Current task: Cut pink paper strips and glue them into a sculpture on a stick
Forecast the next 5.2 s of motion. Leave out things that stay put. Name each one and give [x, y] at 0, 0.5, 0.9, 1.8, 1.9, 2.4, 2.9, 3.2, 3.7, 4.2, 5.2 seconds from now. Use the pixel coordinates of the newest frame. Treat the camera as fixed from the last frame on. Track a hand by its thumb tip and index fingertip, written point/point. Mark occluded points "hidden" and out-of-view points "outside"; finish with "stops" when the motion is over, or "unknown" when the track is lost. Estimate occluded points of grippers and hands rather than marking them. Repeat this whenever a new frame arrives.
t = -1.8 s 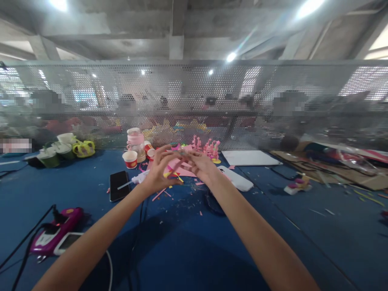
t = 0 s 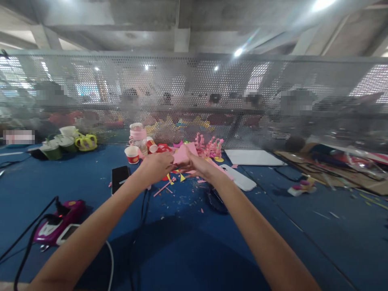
pink paper strip: [180, 158] [173, 178] [172, 160] [177, 160] [180, 155] [180, 157] [179, 157] [183, 163] [180, 170] [178, 155] [171, 161]
left hand: [173, 164]/[171, 168] [183, 169]/[179, 169] [166, 159]/[169, 161] [168, 159]/[166, 163] [168, 159]/[166, 163] [173, 168]/[176, 169] [174, 165]/[176, 166] [180, 170]/[179, 166] [181, 174]/[186, 166] [181, 164]/[175, 165] [172, 154]/[169, 158]
right hand: [183, 144]/[176, 164] [180, 153]/[181, 153] [177, 153]/[178, 162] [178, 159]/[178, 167] [183, 148]/[178, 161] [180, 148]/[179, 157] [180, 150]/[178, 156] [182, 151]/[182, 152] [178, 154]/[181, 155] [186, 143]/[179, 140] [183, 146]/[174, 155]

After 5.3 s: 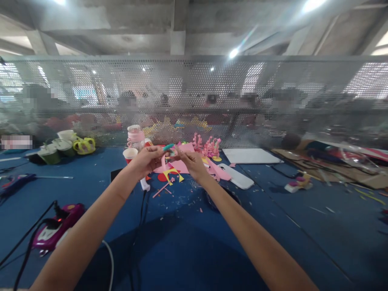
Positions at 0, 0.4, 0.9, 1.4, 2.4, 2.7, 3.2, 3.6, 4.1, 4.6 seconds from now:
pink paper strip: [166, 158] [171, 164] [174, 156] [166, 155] [178, 158] [175, 157] [172, 158] [173, 161] [173, 162] [169, 159]
left hand: [165, 151]/[164, 155] [175, 161]/[170, 162] [174, 164]/[172, 167] [161, 148]/[164, 137] [175, 164]/[179, 150] [172, 162]/[176, 157] [164, 160]/[168, 158] [166, 161]/[168, 161] [165, 162]/[167, 162] [160, 157]/[162, 150]
right hand: [177, 149]/[170, 159] [182, 144]/[172, 150] [174, 155]/[176, 156] [169, 164]/[176, 164] [189, 148]/[180, 150] [188, 144]/[177, 154] [181, 151]/[167, 156] [179, 157]/[169, 157] [174, 158]/[169, 160] [172, 158]/[169, 158]

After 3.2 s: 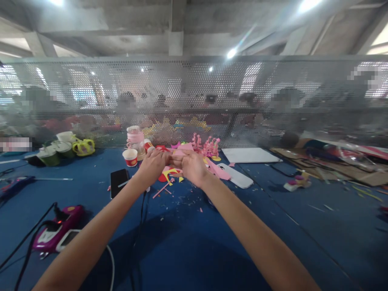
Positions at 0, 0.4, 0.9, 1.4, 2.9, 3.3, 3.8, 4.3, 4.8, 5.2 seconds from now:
left hand: [163, 161]/[167, 159] [165, 162]/[167, 161] [164, 162]/[166, 163] [160, 158]/[162, 151] [173, 161]/[177, 155] [171, 164]/[175, 160] [171, 168]/[177, 166] [169, 170]/[175, 167] [169, 168]/[172, 165] [168, 166]/[168, 162]
right hand: [180, 152]/[167, 156] [178, 157]/[169, 157] [173, 159]/[168, 160] [171, 159]/[168, 159] [174, 173]/[167, 166] [173, 170]/[164, 166] [171, 162]/[169, 170] [167, 165]/[166, 168] [171, 155]/[167, 166] [171, 152]/[166, 163]

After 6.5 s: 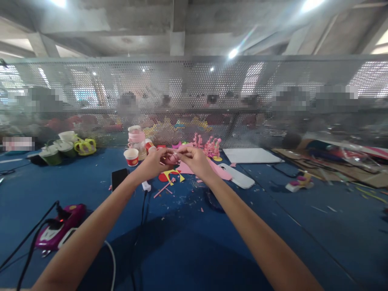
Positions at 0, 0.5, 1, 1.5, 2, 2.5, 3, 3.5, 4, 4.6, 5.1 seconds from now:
pink paper strip: [173, 158] [176, 158] [174, 162] [180, 182] [182, 194] [181, 197] [181, 198] [183, 198] [182, 196] [188, 196] [189, 195]
left hand: [173, 166]/[175, 154] [174, 171]/[176, 161] [176, 175]/[179, 161] [181, 197]/[184, 182] [183, 211]/[179, 177] [185, 205]/[181, 182] [182, 198]/[181, 185] [188, 209]/[178, 178] [186, 201]/[181, 183] [180, 199]/[178, 182] [179, 193]/[178, 180]
right hand: [175, 154]/[176, 155] [173, 160]/[179, 154] [176, 162]/[176, 156] [184, 184]/[179, 178] [183, 187]/[189, 185] [180, 191]/[187, 188] [185, 185]/[188, 185] [183, 187]/[188, 186] [186, 184]/[190, 185] [190, 181]/[192, 181] [190, 181]/[190, 180]

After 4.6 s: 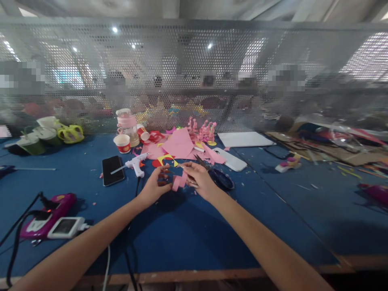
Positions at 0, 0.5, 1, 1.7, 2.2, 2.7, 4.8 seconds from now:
pink paper strip: [179, 181] [181, 180] [178, 182] [174, 184] [171, 178] [174, 185] [150, 198]
white hot glue gun: [135, 163] [135, 163] [135, 163] [135, 163] [135, 163] [135, 163] [153, 147]
left hand: [172, 185]/[170, 168] [170, 179]/[170, 166] [180, 191]/[172, 171] [175, 185]/[171, 169] [171, 183]/[169, 170] [176, 190]/[168, 169] [145, 180]/[155, 172]
right hand: [181, 167]/[184, 167] [182, 166]/[182, 165] [178, 171]/[181, 170] [186, 164]/[186, 163] [175, 175]/[180, 182] [174, 173]/[183, 183] [151, 148]/[150, 148]

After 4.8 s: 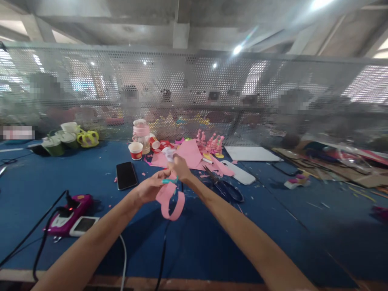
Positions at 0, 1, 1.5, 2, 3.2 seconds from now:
pink paper strip: [170, 200] [183, 181] [181, 181] [182, 181] [179, 190]
white hot glue gun: [170, 154] [203, 178] [212, 169] [212, 183] [206, 185]
left hand: [169, 183]/[174, 177] [176, 178]/[173, 181] [172, 174]/[172, 175] [175, 171]/[174, 169] [180, 181]/[181, 179]
right hand: [166, 156]/[165, 155] [201, 188]/[197, 187] [209, 176]/[206, 180] [210, 187]/[209, 184] [203, 192]/[207, 195]

